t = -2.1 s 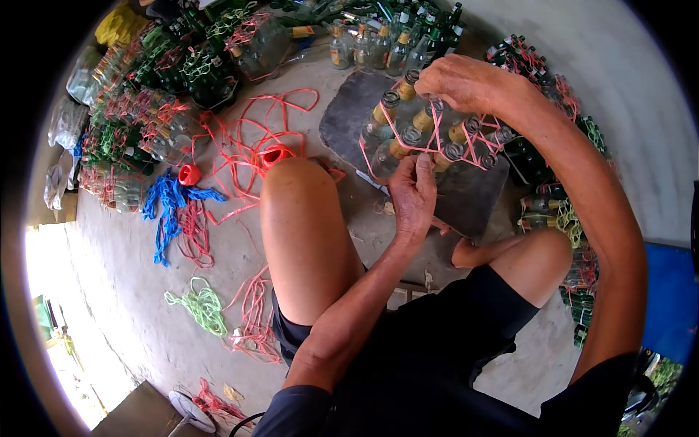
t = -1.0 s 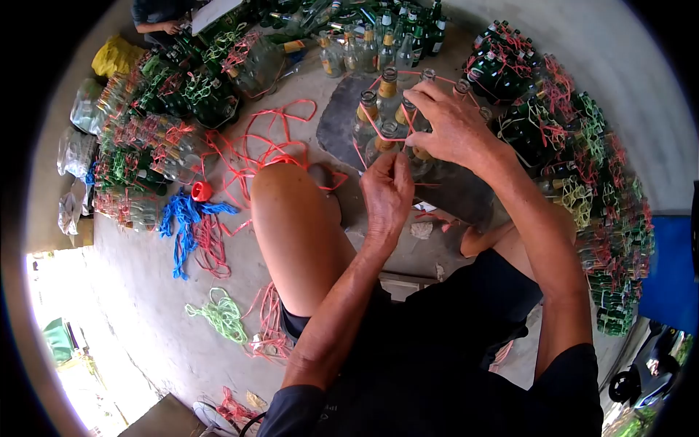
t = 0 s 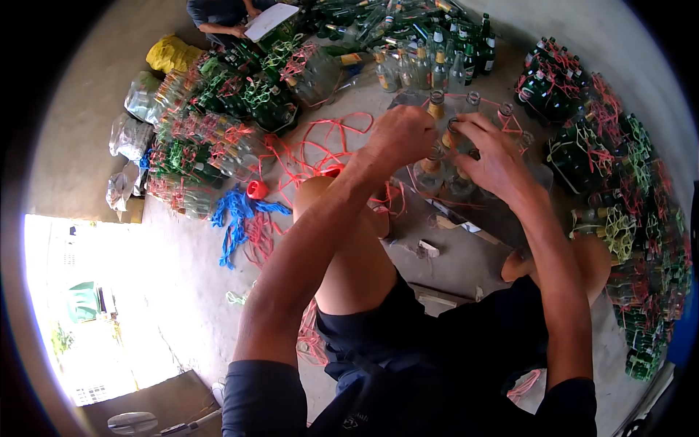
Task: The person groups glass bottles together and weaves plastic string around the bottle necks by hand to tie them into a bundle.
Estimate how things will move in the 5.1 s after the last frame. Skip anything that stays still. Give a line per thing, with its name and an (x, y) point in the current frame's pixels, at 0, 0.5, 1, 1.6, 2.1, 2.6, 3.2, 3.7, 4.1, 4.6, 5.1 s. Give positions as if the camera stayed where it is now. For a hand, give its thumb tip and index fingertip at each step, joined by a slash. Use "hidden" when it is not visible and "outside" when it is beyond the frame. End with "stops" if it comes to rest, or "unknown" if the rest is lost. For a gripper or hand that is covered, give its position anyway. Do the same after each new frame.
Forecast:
bundle of clear glass bottles: (464, 147) (461, 151) (440, 151) (433, 157) (433, 157) (448, 156) (464, 149) (487, 156) (491, 160) (487, 159) (474, 151)
pink plastic string: (442, 133) (432, 151) (429, 146) (424, 150) (424, 152) (433, 159) (449, 159) (479, 172) (483, 178) (480, 174) (464, 176)
left hand: (427, 130)/(419, 132) (421, 148)/(417, 145) (417, 151)/(423, 154) (414, 155)/(421, 154) (414, 156)/(419, 158) (414, 156)/(423, 157) (427, 164)/(432, 162) (469, 187)/(473, 186) (472, 192)/(474, 186) (465, 183)/(467, 182) (466, 172)/(463, 186)
right hand: (459, 154)/(458, 128) (458, 156)/(457, 130) (458, 154)/(448, 125) (457, 156)/(449, 133) (469, 165)/(463, 144) (493, 171)/(497, 152) (508, 166)/(510, 148) (538, 158)/(534, 146) (541, 163)/(539, 146) (544, 160)/(531, 145) (486, 171)/(467, 177)

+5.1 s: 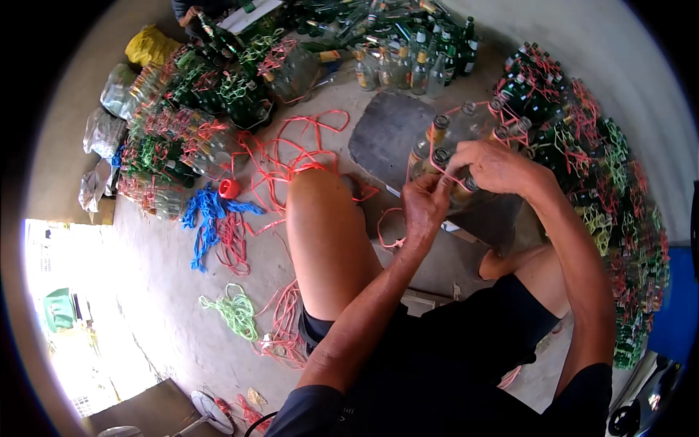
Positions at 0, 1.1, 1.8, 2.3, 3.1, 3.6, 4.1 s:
bundle of clear glass bottles: (461, 151) (460, 153) (459, 152) (460, 150) (462, 151) (473, 157) (478, 164)
pink plastic string: (450, 175) (455, 175) (463, 167) (465, 167) (460, 166) (456, 173) (456, 171)
left hand: (452, 171)/(448, 185) (453, 174)/(454, 180) (452, 173)/(456, 175) (456, 172)/(461, 185) (450, 174)/(457, 181) (442, 177)/(442, 176) (436, 172)/(431, 172)
right hand: (474, 171)/(454, 176) (482, 162)/(475, 161) (494, 142)/(496, 138) (496, 138)/(497, 136) (477, 136)/(478, 139) (474, 158)/(485, 154) (463, 188)/(469, 170)

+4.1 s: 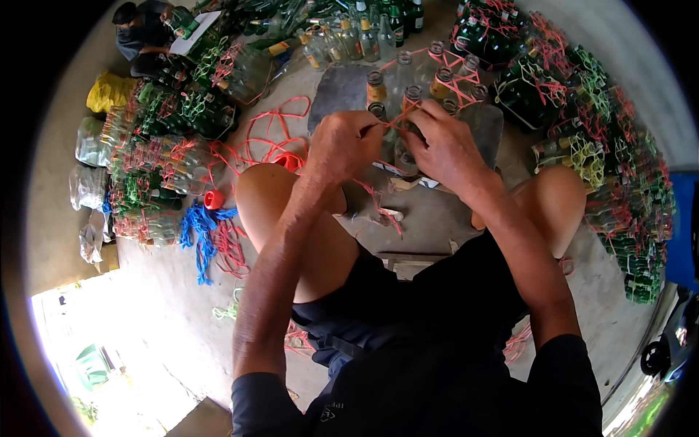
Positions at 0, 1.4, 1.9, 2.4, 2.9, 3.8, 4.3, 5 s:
bundle of clear glass bottles: (417, 107) (415, 107) (418, 105) (419, 91) (417, 90) (407, 91) stops
pink plastic string: (395, 120) (395, 119) (400, 119) (417, 110) (415, 109) (399, 114) (402, 113) (409, 109)
left hand: (375, 127)/(373, 129) (365, 109)/(368, 108) (365, 119)/(370, 118) (410, 131)/(413, 125) (403, 129)/(408, 126) (401, 113)/(406, 123) stops
right hand: (408, 135)/(408, 116) (409, 138)/(418, 117) (417, 135)/(429, 116) (455, 112)/(452, 89) (459, 99)/(445, 82) (423, 101)/(403, 114) (425, 102)/(413, 102) (434, 94)/(446, 85)

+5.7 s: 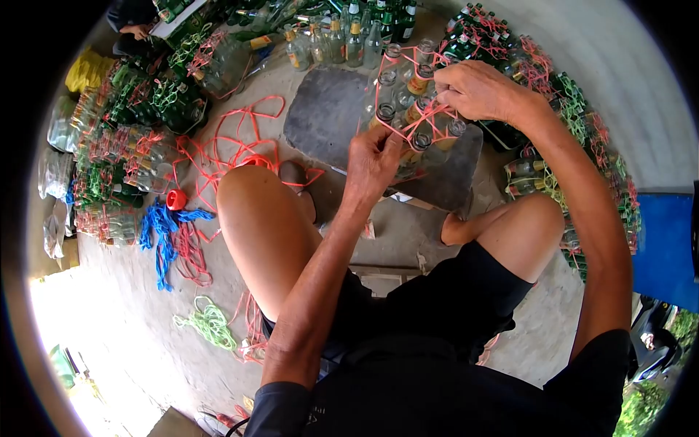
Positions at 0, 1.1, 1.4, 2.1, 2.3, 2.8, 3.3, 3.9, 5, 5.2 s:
bundle of clear glass bottles: (413, 109) (416, 115) (418, 116) (418, 116) (417, 115) (417, 116) (414, 112) (398, 107) (385, 109) (384, 110)
pink plastic string: (415, 125) (407, 125) (400, 125) (404, 117) (401, 118) (399, 118) (404, 122) (406, 124) (397, 120) (396, 121)
left hand: (401, 131)/(403, 144) (378, 129)/(382, 134) (375, 130)/(370, 131) (394, 99)/(387, 97) (386, 99)/(382, 95) (371, 104)/(371, 104) (373, 120)/(376, 117) (408, 139)/(413, 138) (395, 127)/(395, 140) (395, 130)/(391, 140)
right hand: (446, 93)/(451, 92) (436, 99)/(429, 103) (420, 135)/(430, 126) (414, 148)/(419, 129) (414, 150)/(423, 136) (410, 151)/(426, 136) (423, 153)/(428, 130) (465, 127)/(454, 110) (430, 119)/(415, 121) (427, 113)/(413, 113)

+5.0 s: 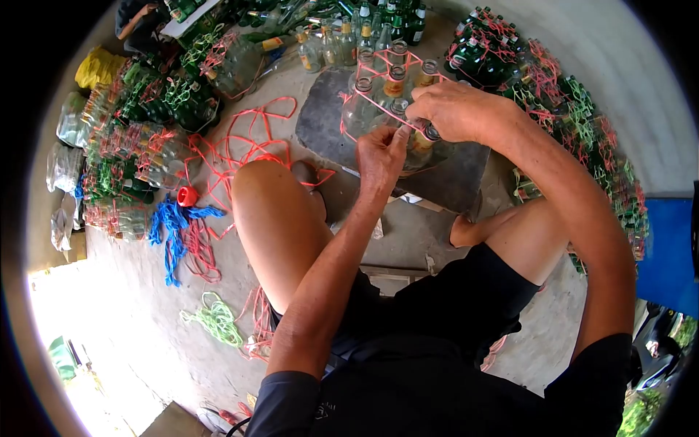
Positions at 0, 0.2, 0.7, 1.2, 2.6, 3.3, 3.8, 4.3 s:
bundle of clear glass bottles: (395, 109) (394, 110) (395, 108) (397, 106) (401, 107) (410, 117) (410, 121) (423, 113)
pink plastic string: (406, 120) (406, 121) (416, 121) (418, 118) (416, 117) (407, 123) (407, 122) (420, 106)
left hand: (404, 127)/(404, 140) (404, 129)/(401, 140) (411, 127)/(408, 137) (411, 124)/(412, 132) (408, 127)/(412, 138) (391, 134)/(396, 144) (387, 131)/(384, 144) (407, 81)/(395, 81)
right hand: (438, 119)/(424, 121) (436, 114)/(422, 113) (453, 105)/(455, 99) (450, 88)/(451, 83) (439, 80)/(435, 84) (420, 129)/(425, 124) (422, 136)/(417, 124) (429, 139)/(422, 126)

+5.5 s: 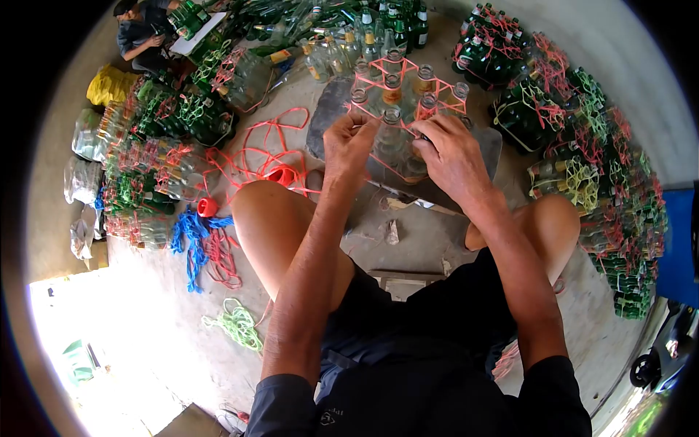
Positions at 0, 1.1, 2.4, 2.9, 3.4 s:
pink plastic string: (393, 120) (378, 113) (386, 104) stops
left hand: (377, 119)/(376, 121) (377, 112)/(375, 126) (376, 110)/(384, 118) (379, 106)/(386, 112) (380, 104)/(387, 110)
right hand: (420, 145)/(417, 129) (402, 101)/(385, 112) (401, 77)/(406, 71) (405, 72)/(409, 66) (407, 67)/(408, 65)

